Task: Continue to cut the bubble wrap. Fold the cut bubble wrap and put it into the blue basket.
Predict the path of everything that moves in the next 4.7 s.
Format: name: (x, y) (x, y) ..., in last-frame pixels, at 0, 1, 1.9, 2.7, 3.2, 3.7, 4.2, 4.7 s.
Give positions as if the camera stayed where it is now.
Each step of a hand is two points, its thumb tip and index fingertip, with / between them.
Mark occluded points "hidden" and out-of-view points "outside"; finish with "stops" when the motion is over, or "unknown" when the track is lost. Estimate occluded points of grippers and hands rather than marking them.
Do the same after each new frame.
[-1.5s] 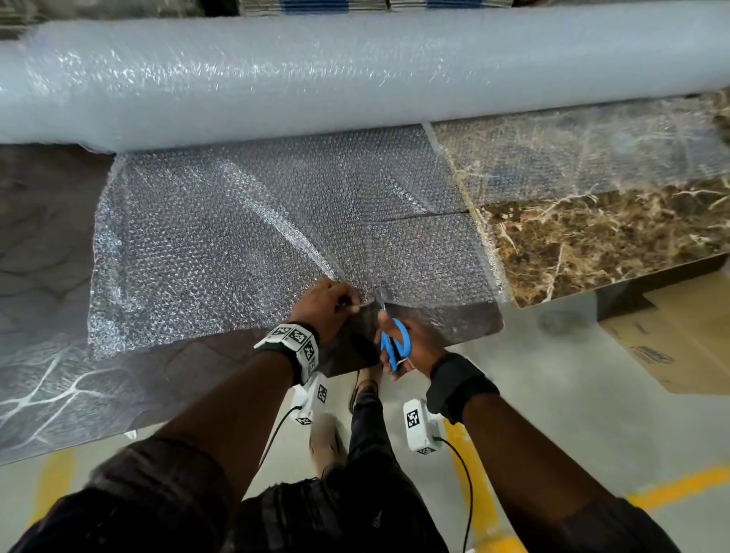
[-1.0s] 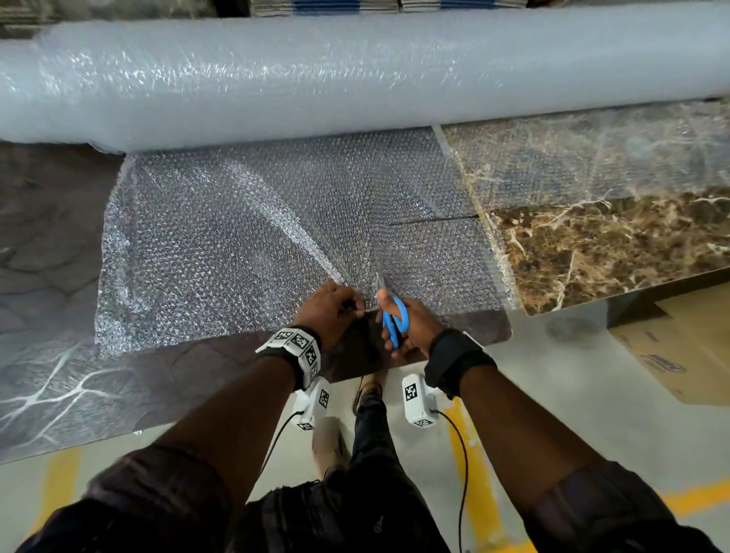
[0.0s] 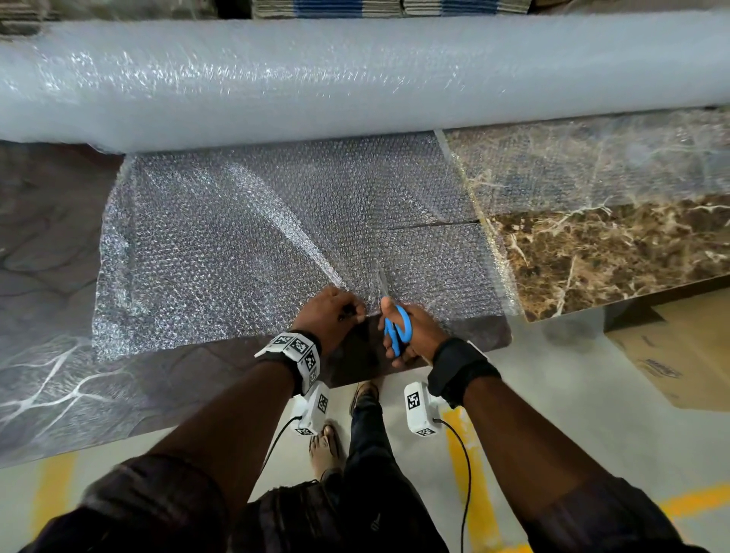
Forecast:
blue-handled scissors: (392, 315) (386, 292) (384, 276) (392, 286) (348, 264) (305, 294) (312, 294) (312, 294)
left hand: (362, 318)/(360, 313) (361, 320)/(360, 313) (361, 319)/(359, 312) (359, 323)/(359, 316) (320, 311)/(323, 311) (267, 343)/(271, 340) (344, 330)/(341, 316) (412, 326)/(411, 309)
right hand: (381, 297)/(380, 328) (371, 280)/(379, 304) (371, 250)/(371, 286) (379, 267)/(381, 296) (336, 288)/(352, 270) (320, 320)/(322, 295) (424, 318)/(431, 294) (490, 326)/(493, 290)

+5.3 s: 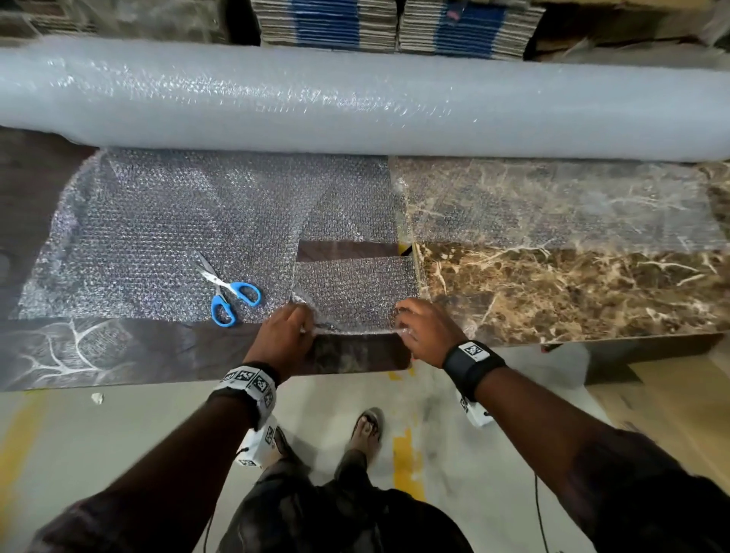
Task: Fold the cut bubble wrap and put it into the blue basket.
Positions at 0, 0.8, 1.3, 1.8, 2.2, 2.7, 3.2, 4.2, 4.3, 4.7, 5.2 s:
small cut piece of bubble wrap: (356, 294) (357, 304) (355, 306) (362, 308) (359, 310) (367, 309) (362, 308) (369, 313) (372, 306) (384, 334) (413, 392)
left hand: (309, 333)/(305, 333) (318, 359)/(308, 349) (297, 336)/(286, 339) (297, 313)/(293, 312) (296, 319)/(291, 312) (302, 304)/(295, 301) (332, 315)/(336, 293) (323, 334)/(324, 321) (320, 320)/(319, 311) (315, 319)/(309, 315) (342, 404)/(349, 389)
right hand: (405, 336)/(400, 329) (405, 323)/(404, 321) (416, 314)/(418, 314) (418, 284)/(422, 280) (412, 289)/(419, 284) (426, 297)/(435, 294) (372, 313)/(374, 285) (433, 320)/(422, 312) (437, 312)/(428, 302) (454, 320)/(452, 310) (498, 392)/(488, 382)

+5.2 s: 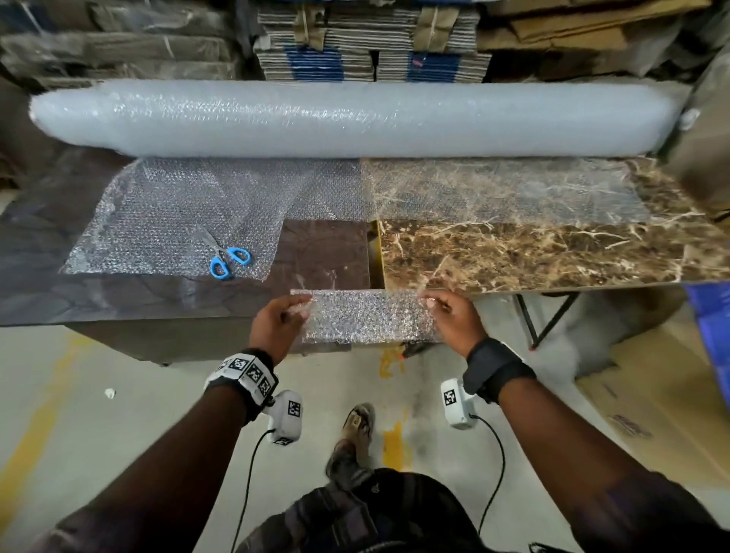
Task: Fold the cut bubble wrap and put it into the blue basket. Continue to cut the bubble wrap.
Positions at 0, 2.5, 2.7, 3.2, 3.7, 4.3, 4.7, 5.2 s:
small cut piece of bubble wrap: (365, 316) outside outside outside outside outside outside hidden
left hand: (304, 318)/(309, 302) outside outside outside outside outside outside (540, 327)/(548, 323)
right hand: (429, 306)/(420, 298) outside outside outside outside outside outside (595, 288)/(585, 289)

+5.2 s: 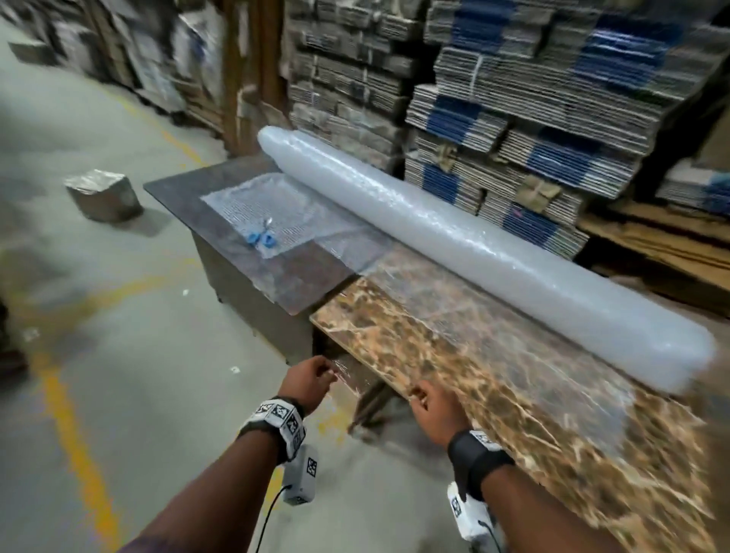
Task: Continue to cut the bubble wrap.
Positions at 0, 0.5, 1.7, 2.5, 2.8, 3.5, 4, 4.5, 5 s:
blue-handled scissors: (262, 235) (262, 235) (262, 234) (289, 239) (326, 247) (329, 245) (321, 240) (323, 242) (318, 235)
left hand: (331, 375)/(337, 376) (291, 289)/(294, 290) (250, 239)/(248, 237) (273, 238)/(272, 234) (281, 252)/(271, 239) stops
right hand: (413, 400)/(406, 396) (346, 288)/(343, 287) (263, 239)/(269, 238) (283, 240)/(290, 238) (320, 250)/(322, 247) (320, 239)/(323, 247) (314, 230)/(317, 245) (313, 234)/(319, 247) (308, 223)/(315, 241)

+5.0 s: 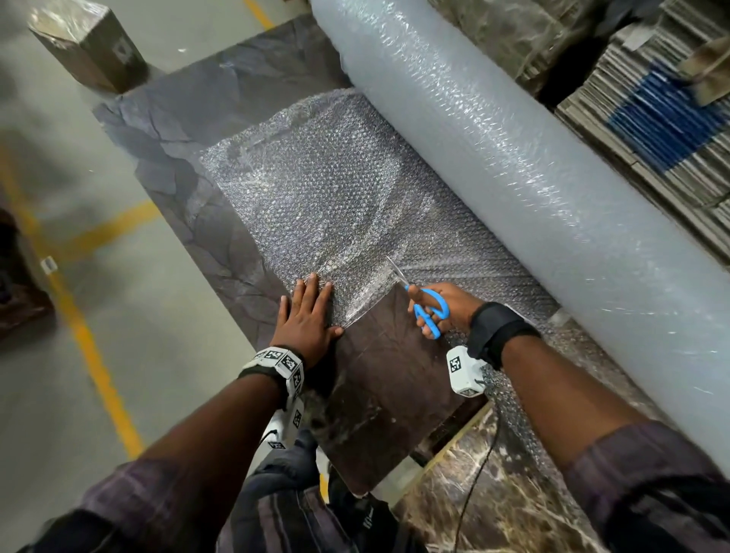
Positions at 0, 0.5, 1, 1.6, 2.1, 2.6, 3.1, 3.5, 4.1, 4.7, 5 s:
blue-handled scissors: (420, 301) (417, 298) (412, 292) (403, 278) (402, 275) (399, 263) (401, 262) (407, 263) (408, 265) (388, 252) (385, 254)
left hand: (342, 326)/(328, 281) (342, 327)/(328, 282) (342, 327)/(328, 282) (342, 327)/(328, 281) (338, 299)/(333, 280) (349, 278)/(330, 245) (348, 280)/(330, 246) (350, 282)/(331, 245) stops
right hand: (406, 286)/(412, 312) (401, 282)/(410, 308) (397, 278)/(405, 303) (387, 266)/(396, 291) (385, 262)/(401, 287) (384, 251)/(396, 275) (386, 249)/(399, 276) (392, 250)/(406, 280) (393, 252)/(404, 282) (371, 242)/(385, 267) (367, 248)/(382, 265)

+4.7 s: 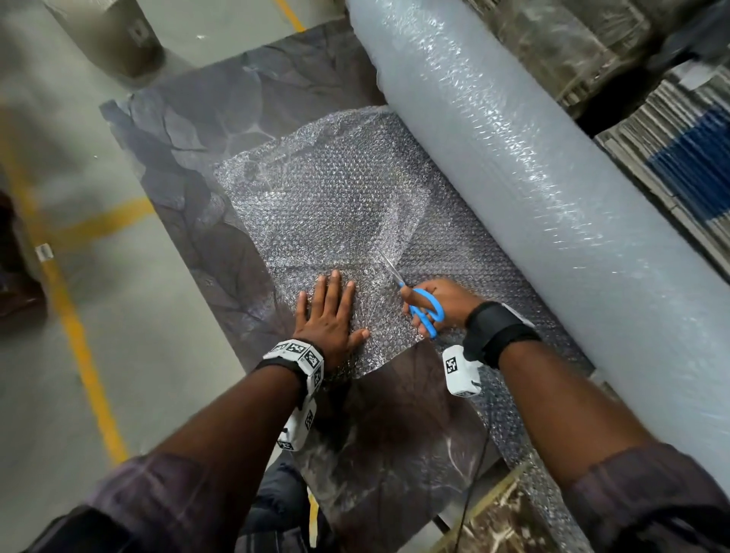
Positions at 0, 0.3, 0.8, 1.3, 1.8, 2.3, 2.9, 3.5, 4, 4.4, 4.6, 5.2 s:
blue-handled scissors: (414, 299) (411, 300) (402, 284) (398, 277) (397, 273) (389, 264) (391, 264) (388, 257) (387, 257) (403, 283) (410, 284) (343, 271)
left hand: (368, 328)/(350, 282) (369, 329)/(350, 283) (369, 329)/(350, 283) (368, 329)/(350, 282) (368, 330)/(351, 284) (367, 330)/(351, 283) (368, 338)/(350, 297) (368, 329)/(350, 282) (368, 330)/(351, 284) (369, 327)/(352, 281) (355, 310)/(353, 299) (257, 260)/(293, 225)
right hand: (399, 290)/(408, 312) (392, 295)/(405, 310) (385, 271)/(395, 297) (379, 266)/(392, 290) (380, 262)/(392, 287) (372, 255)/(386, 279) (374, 258)/(385, 277) (372, 245)/(385, 272) (368, 251)/(382, 269) (387, 273)/(399, 295) (383, 282)/(396, 291) (329, 257)/(355, 265)

